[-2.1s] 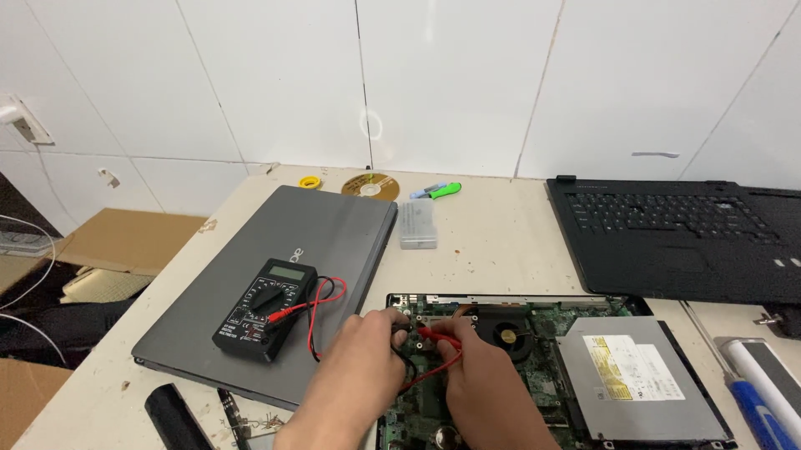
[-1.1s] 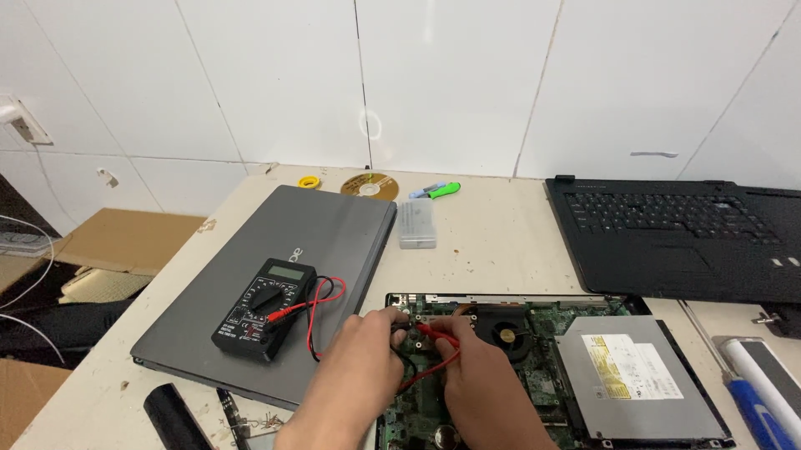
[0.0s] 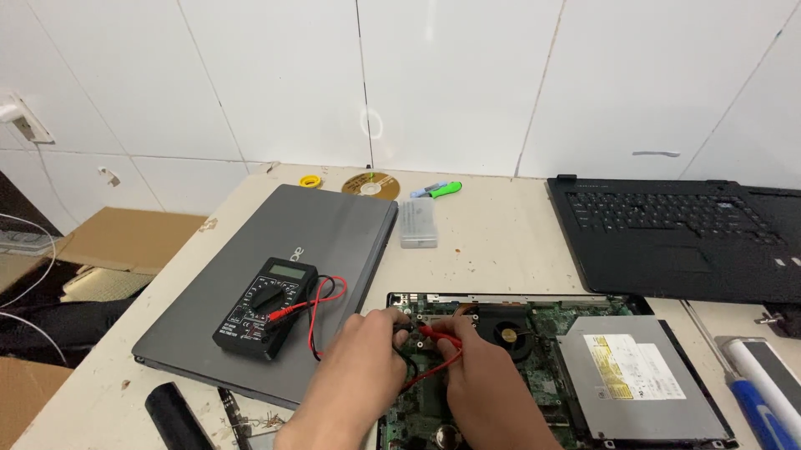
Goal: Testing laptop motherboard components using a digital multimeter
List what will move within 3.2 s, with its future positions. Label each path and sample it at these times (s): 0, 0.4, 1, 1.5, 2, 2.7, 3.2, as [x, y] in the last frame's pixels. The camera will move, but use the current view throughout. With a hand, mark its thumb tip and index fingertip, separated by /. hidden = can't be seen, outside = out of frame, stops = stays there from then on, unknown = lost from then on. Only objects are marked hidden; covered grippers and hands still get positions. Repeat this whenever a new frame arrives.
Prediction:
left hand: [393, 342]/[406, 326] [392, 343]/[406, 327] [369, 348]/[402, 331] [378, 346]/[402, 329] [389, 346]/[409, 334] [396, 347]/[415, 337] [397, 345]/[417, 335]

